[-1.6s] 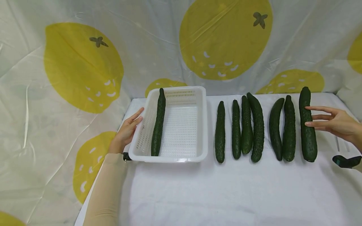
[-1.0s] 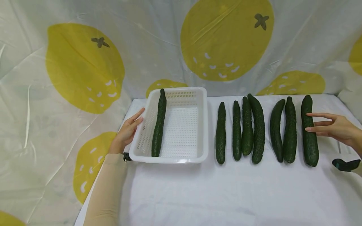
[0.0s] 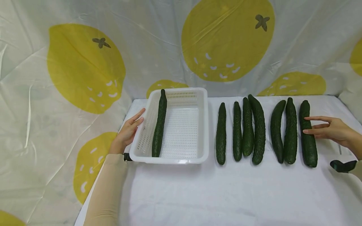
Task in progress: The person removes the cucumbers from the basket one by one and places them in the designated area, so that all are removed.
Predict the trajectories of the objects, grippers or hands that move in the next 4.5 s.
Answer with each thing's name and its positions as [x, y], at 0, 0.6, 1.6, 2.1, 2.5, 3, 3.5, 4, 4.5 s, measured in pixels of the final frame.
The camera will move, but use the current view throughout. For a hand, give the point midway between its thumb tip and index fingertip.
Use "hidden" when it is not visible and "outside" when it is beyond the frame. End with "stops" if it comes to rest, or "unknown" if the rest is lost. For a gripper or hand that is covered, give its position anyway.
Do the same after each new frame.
right hand: [301, 124] [298, 124] [302, 113] [280, 105] [257, 94] [228, 88] [210, 90] [196, 92] [177, 97]

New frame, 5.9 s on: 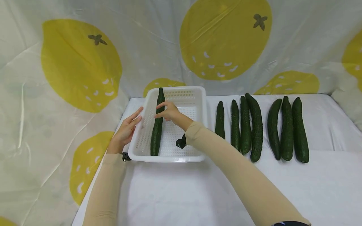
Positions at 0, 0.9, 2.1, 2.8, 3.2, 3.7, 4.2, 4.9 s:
green cucumber: [158, 122] [159, 122] [159, 120] [161, 116] [163, 110] [174, 108] [186, 112] [206, 115]
right hand: [151, 112] [151, 115] [152, 113] [152, 107] [155, 99] [167, 94] [180, 97] [201, 100]

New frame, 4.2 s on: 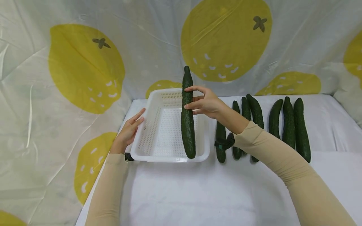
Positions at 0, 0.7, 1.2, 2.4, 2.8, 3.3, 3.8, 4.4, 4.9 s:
green cucumber: [187, 112] [207, 116] [220, 118] [248, 121] [258, 122] [269, 123] [280, 123] [298, 123] [305, 127]
right hand: [181, 98] [202, 101] [214, 103] [242, 106] [251, 107] [263, 108] [275, 108] [293, 108] [301, 112]

